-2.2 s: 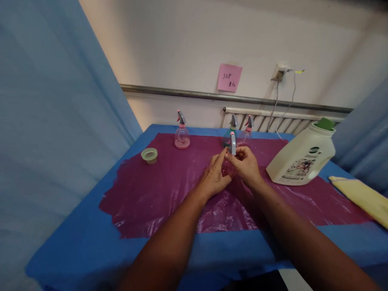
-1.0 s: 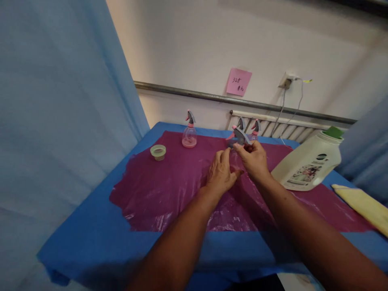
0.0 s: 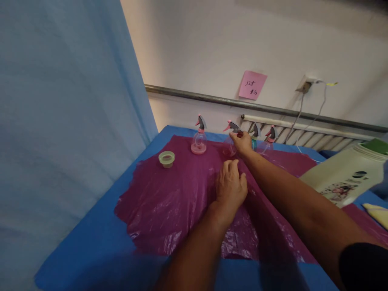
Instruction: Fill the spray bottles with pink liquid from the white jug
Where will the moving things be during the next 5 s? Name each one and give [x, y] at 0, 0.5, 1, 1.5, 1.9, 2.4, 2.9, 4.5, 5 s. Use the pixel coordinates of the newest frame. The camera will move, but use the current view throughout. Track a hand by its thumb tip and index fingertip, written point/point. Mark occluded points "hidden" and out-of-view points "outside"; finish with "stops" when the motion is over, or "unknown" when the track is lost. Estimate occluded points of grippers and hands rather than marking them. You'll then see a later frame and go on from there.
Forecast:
clear pink spray bottle body: [199, 143] [199, 143] [198, 146] [208, 144] [243, 165] [256, 179] [252, 182] hidden [253, 181]
grey and pink spray head with tube: [201, 123] [201, 123] [202, 124] [215, 119] [253, 141] [267, 158] [256, 161] [189, 192] [179, 204]
left hand: [242, 175]/[241, 162] [239, 168]/[238, 158] [214, 153]/[216, 151] [189, 149]/[192, 150] [246, 173]/[236, 149] [259, 189]/[250, 172] [264, 191]/[258, 167] unknown
right hand: [230, 133]/[235, 133] [233, 134]/[238, 128] [198, 133]/[202, 133] [208, 130]/[212, 129] [245, 153]/[247, 151] [259, 169]/[261, 167] [254, 170]/[256, 166] [196, 190]/[184, 189] [186, 201]/[170, 195]

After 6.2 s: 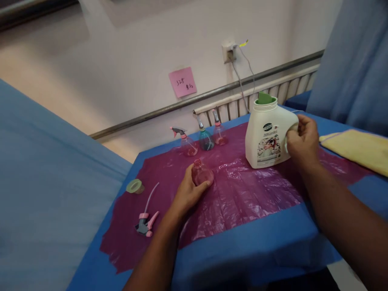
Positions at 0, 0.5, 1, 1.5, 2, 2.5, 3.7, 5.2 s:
clear pink spray bottle body: [202, 175] [202, 175] [202, 177] [200, 177] [184, 170] [174, 174] stops
white jug with green spout: [269, 136] [270, 135] [264, 131] [247, 142] [244, 144] [237, 149] [232, 153] [231, 153]
left hand: [210, 181]/[198, 163] [209, 183]/[198, 166] [209, 184]/[198, 166] [208, 185]/[197, 166] [191, 174]/[178, 161] [181, 183]/[171, 161] [174, 190]/[173, 166] [167, 187]/[171, 166]
right hand: [285, 130]/[292, 120] [290, 129]/[288, 134] [280, 118]/[280, 124] [259, 127]/[260, 129] [251, 126]/[251, 126] [237, 131]/[239, 130] [226, 137]/[225, 133] [225, 136]/[224, 133]

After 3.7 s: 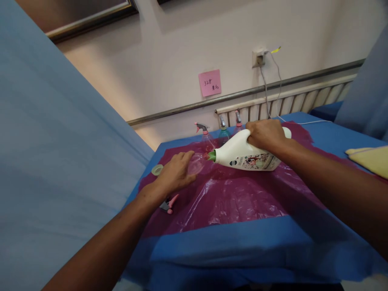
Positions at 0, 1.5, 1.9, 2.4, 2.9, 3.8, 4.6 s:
clear pink spray bottle body: [195, 163] [197, 161] [197, 160] [198, 160] [198, 158] [198, 156] [199, 155]
left hand: [194, 175]/[196, 154] [190, 172]/[194, 154] [188, 170]/[196, 153] [188, 169]/[196, 151] [187, 167]/[197, 150] [186, 163]/[197, 150] [186, 161]/[197, 149]

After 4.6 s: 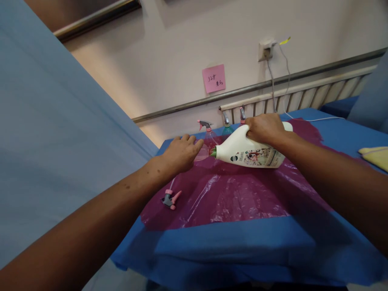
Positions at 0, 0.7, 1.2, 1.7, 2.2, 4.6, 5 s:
clear pink spray bottle body: [201, 152] [202, 151] [203, 150] [204, 148] [207, 146] [217, 169] [217, 169]
grey and pink spray head with tube: [170, 200] [170, 200] [170, 200] [170, 200] [170, 200] [169, 201] [186, 160]
white jug with green spout: [251, 149] [251, 148] [252, 148] [252, 148] [252, 147] [289, 141] [289, 141]
left hand: [188, 158]/[200, 145] [189, 154]/[200, 144] [190, 151]/[202, 143] [194, 146]/[206, 140] [198, 143]/[211, 138] [177, 201]/[167, 187] [194, 156]/[197, 154]
right hand: [249, 131]/[248, 128] [248, 131]/[248, 129] [248, 131]/[249, 128] [249, 130]/[250, 127] [251, 130]/[250, 127] [265, 167]/[262, 157] [212, 159]/[198, 153]

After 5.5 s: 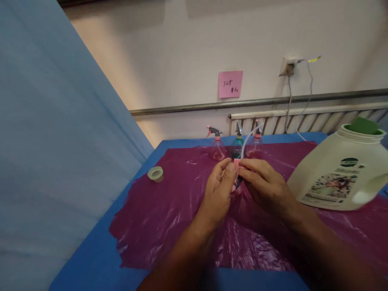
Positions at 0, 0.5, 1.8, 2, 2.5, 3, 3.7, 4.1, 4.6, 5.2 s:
grey and pink spray head with tube: [236, 174] [267, 146] [233, 156] [234, 155] [234, 156] [235, 156] [237, 155] [236, 155] [235, 154] [238, 152]
left hand: [236, 162]/[235, 161] [246, 185]/[222, 161] [238, 184]/[229, 165] [237, 184]/[228, 167] [235, 183]/[227, 167] unknown
right hand: [243, 179]/[232, 169] [259, 155]/[263, 140] [232, 167]/[230, 162] [232, 167]/[231, 162] [230, 168]/[231, 164] [230, 169]/[230, 164] [227, 168]/[231, 166] [234, 166]/[235, 157] [230, 169]/[236, 152] [230, 167]/[236, 146]

